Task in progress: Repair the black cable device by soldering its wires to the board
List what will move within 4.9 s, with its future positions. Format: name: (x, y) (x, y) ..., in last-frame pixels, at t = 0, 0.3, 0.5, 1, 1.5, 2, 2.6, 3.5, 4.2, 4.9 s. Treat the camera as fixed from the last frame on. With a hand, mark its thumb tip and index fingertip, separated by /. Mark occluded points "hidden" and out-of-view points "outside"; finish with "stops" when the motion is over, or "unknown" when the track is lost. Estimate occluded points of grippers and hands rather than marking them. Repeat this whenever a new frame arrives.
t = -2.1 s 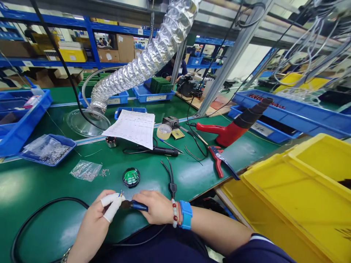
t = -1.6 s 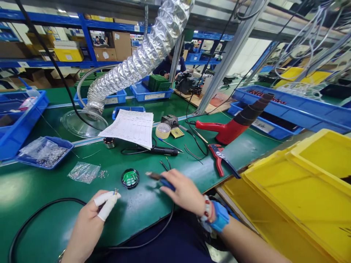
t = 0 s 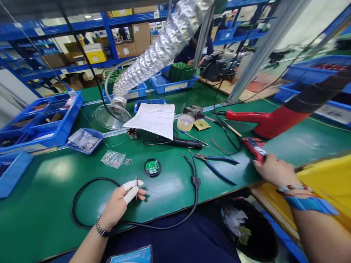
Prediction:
black cable with colored wires: (80, 223) (80, 224) (80, 227) (82, 229) stops
red and blue wire stripper: (259, 152) (305, 164) (215, 175) (171, 199) (170, 199) (169, 195) (169, 194) (167, 198) (167, 199) (168, 194)
left hand: (139, 188)/(145, 185) (141, 190)/(145, 188) (142, 193)/(144, 193) (148, 184)/(151, 189) (148, 184)/(150, 190) (147, 183)/(149, 190) (144, 185)/(149, 187) (144, 189)/(147, 193) (147, 188)/(146, 194) (147, 189)/(148, 189)
right hand: (260, 159)/(268, 163) (267, 183)/(268, 168) (215, 207)/(205, 185) (179, 218)/(171, 214) (177, 219)/(168, 210) (175, 213)/(169, 209) (177, 214)/(166, 203) (177, 221)/(166, 209) (176, 219)/(167, 211) (175, 209)/(170, 208)

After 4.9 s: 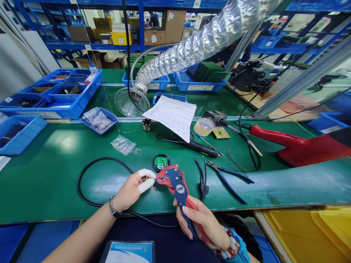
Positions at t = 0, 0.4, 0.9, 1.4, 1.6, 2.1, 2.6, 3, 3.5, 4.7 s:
black cable with colored wires: (88, 202) (89, 202) (89, 202) (89, 202) (89, 201) (81, 190) (80, 203) (83, 206) (84, 206) (86, 213)
red and blue wire stripper: (181, 192) (187, 189) (180, 197) (180, 197) (180, 193) (270, 177) (284, 178) (285, 187) stops
thin solder wire: (109, 107) (109, 107) (109, 107) (109, 107) (109, 107) (109, 107) (109, 107) (109, 107) (109, 107) (119, 111)
left hand: (156, 181)/(156, 181) (151, 178)/(154, 182) (157, 183)/(158, 189) (156, 183)/(156, 191) (157, 183)/(158, 190) (138, 186)/(146, 178) (151, 188)/(150, 194) (150, 191)/(152, 190) (151, 190)/(153, 193) (138, 152)/(137, 157)
right hand: (182, 208)/(175, 205) (190, 210)/(177, 196) (185, 218)/(173, 209) (186, 219)/(174, 210) (186, 209)/(177, 207) (264, 185)/(278, 182) (273, 182)/(288, 184) (217, 176)/(211, 173) (162, 193)/(162, 203) (232, 120)/(228, 120)

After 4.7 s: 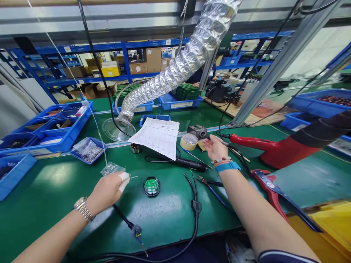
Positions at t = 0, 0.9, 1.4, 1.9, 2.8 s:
soldering iron: (224, 144) (211, 225) (202, 261) outside outside
thin solder wire: (103, 146) (102, 161) (92, 197) (82, 208) (80, 209)
left hand: (126, 180)/(126, 185) (122, 204)/(130, 196) (121, 252)/(121, 262) (118, 250)/(120, 256) (119, 251)/(120, 258)
right hand: (212, 134)/(209, 134) (201, 227)/(192, 215) (195, 257)/(188, 242) outside/(180, 252) outside/(182, 250)

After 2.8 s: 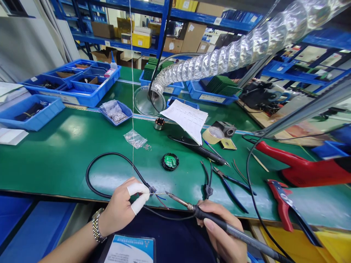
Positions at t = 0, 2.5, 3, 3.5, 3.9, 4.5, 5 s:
soldering iron: (220, 224) hidden hidden (222, 230) (225, 241) stops
thin solder wire: (133, 146) (136, 149) (136, 149) (136, 149) (139, 153) stops
left hand: (146, 194)/(147, 199) (148, 199)/(151, 205) (148, 200)/(151, 205) (149, 201)/(152, 206) (153, 210)/(155, 215) stops

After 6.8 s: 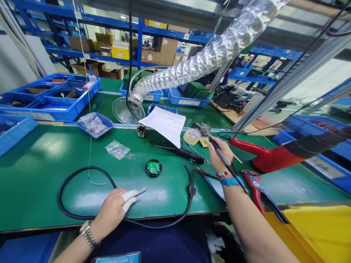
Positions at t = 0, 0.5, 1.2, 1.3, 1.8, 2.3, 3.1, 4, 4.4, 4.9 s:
black cable with colored wires: (71, 215) (49, 202) (72, 184) stops
soldering iron: (190, 193) (177, 168) (156, 175) (167, 170) (178, 183) (177, 176) (175, 175) (174, 174) stops
thin solder wire: (90, 150) (82, 131) (82, 132) (96, 131) (118, 133) (126, 136) (127, 138) (114, 138) (119, 137) (118, 138)
round black housing with green circuit board: (154, 168) (154, 168) (147, 180) stops
left hand: (133, 198)/(138, 192) (105, 189)/(113, 176) (79, 186)/(85, 183) (81, 181)/(87, 175) (136, 169)/(139, 170) (141, 173)/(143, 175) (142, 174)/(145, 175) (136, 170)/(138, 171) stops

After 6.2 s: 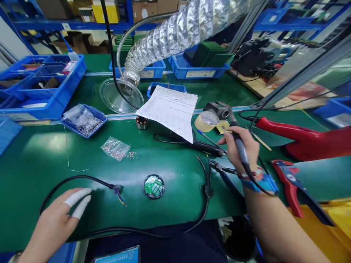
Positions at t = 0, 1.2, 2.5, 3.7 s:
black cable with colored wires: (82, 237) (64, 190) outside outside
soldering iron: (240, 146) (251, 113) (265, 134) (265, 134)
round black housing with green circuit board: (154, 186) (154, 186) (150, 191) (146, 196)
left hand: (88, 203)/(91, 191) (117, 204)/(118, 191) (155, 207)/(159, 176) (156, 213)/(149, 178)
right hand: (225, 134)/(223, 128) (237, 106)/(229, 107) (202, 224)/(195, 233) (201, 225)/(205, 242)

